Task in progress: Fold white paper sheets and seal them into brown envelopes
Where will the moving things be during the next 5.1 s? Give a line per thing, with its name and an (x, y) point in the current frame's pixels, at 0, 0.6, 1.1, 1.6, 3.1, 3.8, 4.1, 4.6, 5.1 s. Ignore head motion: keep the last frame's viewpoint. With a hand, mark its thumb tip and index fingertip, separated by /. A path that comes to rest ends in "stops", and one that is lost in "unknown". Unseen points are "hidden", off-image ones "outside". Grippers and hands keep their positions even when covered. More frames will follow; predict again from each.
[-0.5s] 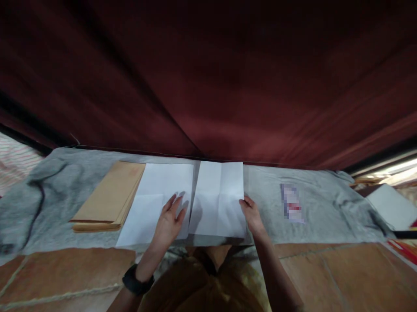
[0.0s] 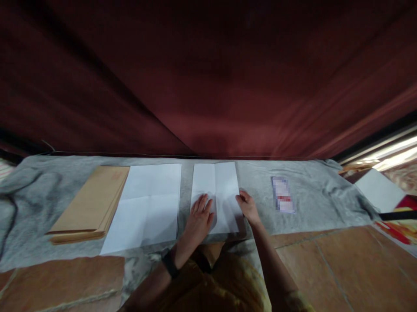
white paper sheet: (216, 196) (215, 197) (214, 197) (215, 197) (215, 203) (218, 209) (216, 198) (216, 191) (215, 190)
left hand: (211, 213)/(213, 202) (200, 202)/(199, 189) (211, 207)/(213, 194) (201, 204)/(198, 193) (199, 220)/(187, 204) (196, 227)/(187, 208) (188, 212)/(192, 206) (198, 208)/(196, 205) (195, 205)/(193, 210)
right hand: (237, 197)/(234, 196) (235, 197)/(234, 187) (223, 206)/(220, 194) (234, 204)/(233, 193) (247, 215)/(240, 208) (240, 218)/(237, 210) (240, 209)/(235, 205) (236, 202)/(235, 201) (238, 199)/(239, 192)

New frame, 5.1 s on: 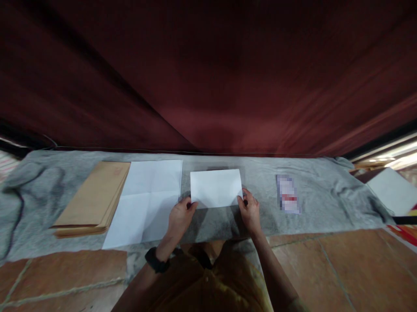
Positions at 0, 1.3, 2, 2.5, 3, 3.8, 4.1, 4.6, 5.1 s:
left hand: (195, 203)/(194, 208) (194, 202)/(195, 194) (216, 194)/(217, 178) (211, 191)/(207, 178) (203, 192)/(200, 179) (211, 198)/(211, 184) (205, 198)/(203, 184) (202, 198)/(200, 185) (213, 196)/(214, 183)
right hand: (240, 198)/(241, 191) (240, 202)/(240, 192) (211, 187)/(210, 177) (221, 190)/(222, 179) (234, 192)/(234, 181) (218, 194)/(216, 183) (227, 195)/(227, 183) (235, 196)/(235, 185) (217, 193)/(215, 182)

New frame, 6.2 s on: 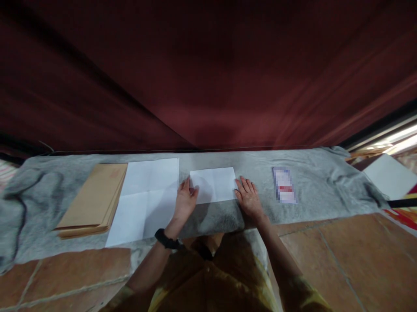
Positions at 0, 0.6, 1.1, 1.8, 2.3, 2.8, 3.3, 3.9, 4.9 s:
white paper sheet: (213, 185) (211, 189) (202, 194) (211, 188) stops
left hand: (196, 188)/(191, 178) (194, 198)/(192, 196) unknown
right hand: (236, 192)/(236, 181) (239, 196)/(237, 184) (222, 215)/(216, 203) (225, 206)/(221, 203) (225, 201)/(226, 189) (225, 199)/(229, 187) (226, 198)/(228, 188) (226, 198)/(228, 188) (207, 201)/(206, 188)

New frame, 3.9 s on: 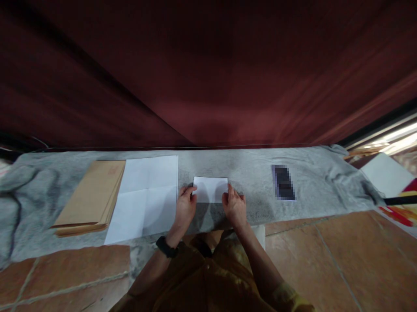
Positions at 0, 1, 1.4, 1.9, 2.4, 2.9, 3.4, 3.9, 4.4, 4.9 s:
left hand: (193, 195)/(197, 189) (212, 203)/(216, 188) (209, 201)/(211, 186) (203, 198)/(202, 184) (198, 198)/(198, 184) (208, 208)/(209, 192) (204, 208)/(202, 193) (214, 217)/(214, 200) (213, 218)/(214, 201) (216, 220)/(215, 202)
right hand: (226, 195)/(228, 185) (207, 198)/(206, 185) (210, 198)/(211, 186) (218, 200)/(220, 186) (222, 201)/(223, 187) (209, 207)/(209, 192) (220, 205)/(221, 190) (222, 204)/(222, 190) (215, 214)/(213, 199) (219, 214)/(216, 199)

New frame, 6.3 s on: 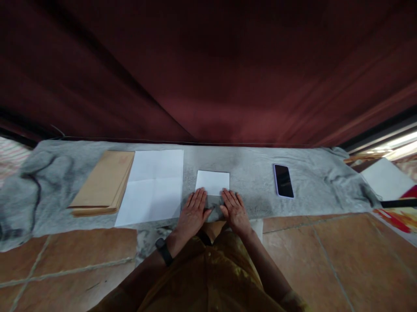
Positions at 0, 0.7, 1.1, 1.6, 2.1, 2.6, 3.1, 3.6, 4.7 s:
left hand: (209, 209)/(207, 194) (207, 204)/(205, 190) (220, 193)/(221, 182) (216, 192)/(217, 180) (208, 192)/(207, 179) (214, 202)/(216, 190) (211, 208)/(215, 194) (210, 209)/(212, 196) (204, 208)/(205, 193)
right hand: (222, 207)/(221, 193) (224, 206)/(224, 193) (225, 205)/(224, 192) (219, 191)/(218, 180) (222, 188)/(222, 177) (223, 189)/(222, 178) (219, 205)/(218, 192) (214, 203)/(212, 192) (227, 193)/(225, 183)

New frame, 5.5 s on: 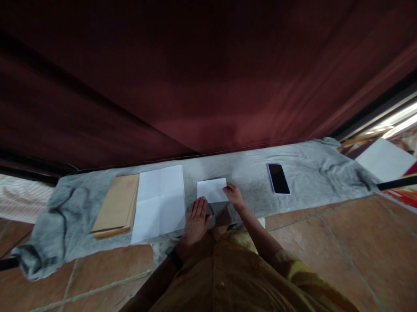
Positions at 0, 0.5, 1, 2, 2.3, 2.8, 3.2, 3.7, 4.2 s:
left hand: (209, 215)/(207, 201) (212, 192)/(216, 187) (205, 196)/(204, 195) (212, 217)/(212, 202) (210, 216)/(211, 201) (208, 217)/(205, 203) (207, 216)/(203, 202) (205, 200)/(201, 189) (205, 207)/(204, 195)
right hand: (224, 188)/(221, 191) (219, 196)/(212, 186) (232, 195)/(232, 186) unknown

